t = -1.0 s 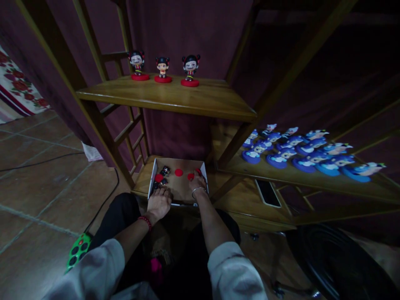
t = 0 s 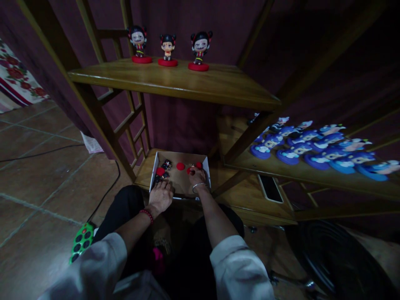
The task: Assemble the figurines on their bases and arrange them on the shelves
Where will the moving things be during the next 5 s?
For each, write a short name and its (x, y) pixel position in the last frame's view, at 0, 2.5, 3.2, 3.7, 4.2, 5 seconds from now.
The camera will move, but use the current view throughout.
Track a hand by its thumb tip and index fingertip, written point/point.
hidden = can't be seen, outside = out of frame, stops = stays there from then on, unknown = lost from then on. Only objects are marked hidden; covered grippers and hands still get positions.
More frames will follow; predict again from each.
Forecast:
small peach-colored figurine: (193, 172) (178, 182) (178, 182) (173, 181) stops

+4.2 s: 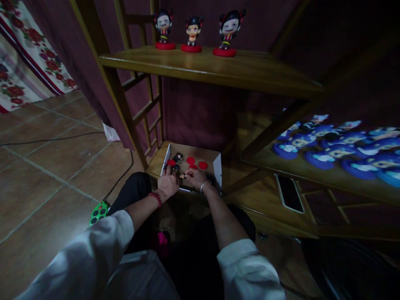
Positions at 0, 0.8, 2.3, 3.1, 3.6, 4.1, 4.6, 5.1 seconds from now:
left hand: (177, 180)/(177, 175) (177, 181)/(177, 177) (175, 179)/(175, 177) (176, 173)/(181, 170) (181, 174)/(185, 172) (177, 178)/(180, 178) (175, 171)/(179, 167) (177, 172)/(181, 166)

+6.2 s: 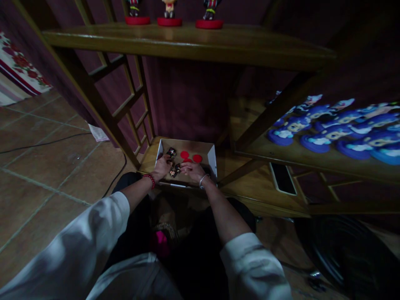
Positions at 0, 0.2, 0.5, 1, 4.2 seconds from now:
black-haired figurine in dark outfit: (177, 168) (178, 168) (178, 167) (174, 166) (174, 156)
left hand: (168, 164)/(171, 157) (168, 164)/(173, 161) (169, 163)/(173, 162) (169, 165)/(173, 160) (174, 156)/(176, 152)

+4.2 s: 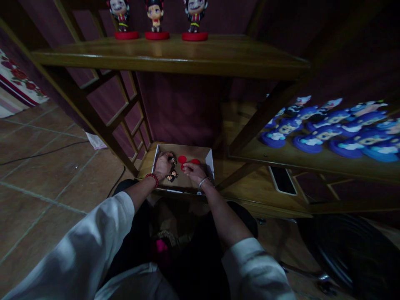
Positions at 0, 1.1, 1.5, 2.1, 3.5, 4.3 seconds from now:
black-haired figurine in dark outfit: (171, 161) hidden hidden (196, 160) (192, 169) (183, 172)
round red base: (184, 167) (184, 167) (184, 167) (188, 166) (183, 179) (167, 186)
left hand: (171, 161)/(173, 157) (177, 167)/(179, 166) (185, 169)/(184, 167) (183, 169)/(183, 164) (190, 183)/(188, 172) (170, 185)/(174, 171)

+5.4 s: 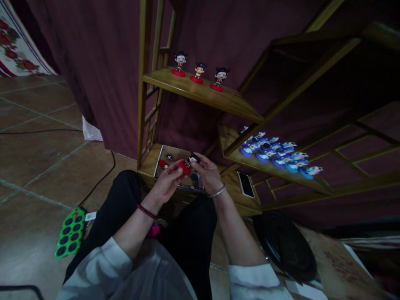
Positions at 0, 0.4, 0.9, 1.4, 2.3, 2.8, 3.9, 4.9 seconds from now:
black-haired figurine in dark outfit: (192, 161) (191, 160) (192, 160) (192, 159) (196, 159) (196, 161) (219, 122) (220, 105)
round red base: (184, 168) (183, 168) (184, 168) (185, 167) (189, 169) (188, 170) (210, 132) (212, 120)
left hand: (184, 169)/(184, 161) (182, 169)/(183, 162) (184, 169)/(184, 160) (184, 168)/(184, 160) (187, 168)/(189, 163) (188, 170)/(188, 163) (214, 132)/(211, 124) (212, 115)/(215, 114)
right hand: (191, 163)/(192, 154) (189, 164)/(191, 153) (190, 164)/(192, 152) (190, 165)/(191, 151) (192, 167)/(194, 153) (192, 168)/(194, 154) (213, 130)/(213, 114) (214, 114)/(212, 97)

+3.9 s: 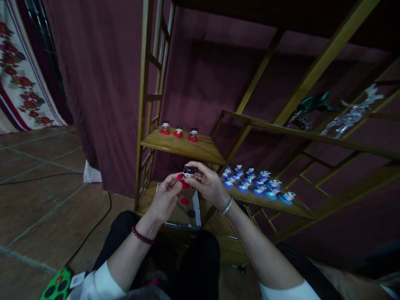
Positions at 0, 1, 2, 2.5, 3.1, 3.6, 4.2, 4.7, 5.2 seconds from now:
black-haired figurine in dark outfit: (188, 173) (187, 164) (180, 179) (175, 182) (176, 183) (176, 185) (178, 183) stops
round red base: (183, 181) (184, 172) (178, 187) (174, 189) (174, 191) (173, 192) (174, 189) (174, 191) (176, 188)
left hand: (184, 182)/(184, 175) (182, 171)/(186, 168) (175, 183)/(177, 179) (170, 187)/(173, 184) (174, 189)/(174, 186) (174, 190)/(175, 188) (178, 191)/(177, 184) (178, 192)/(178, 185) (178, 190)/(177, 181)
right hand: (185, 180)/(185, 168) (184, 170)/(182, 159) (180, 182)/(179, 168) (175, 185)/(176, 175) (174, 186)/(175, 178) (175, 188)/(174, 180) (176, 187)/(177, 179) stops

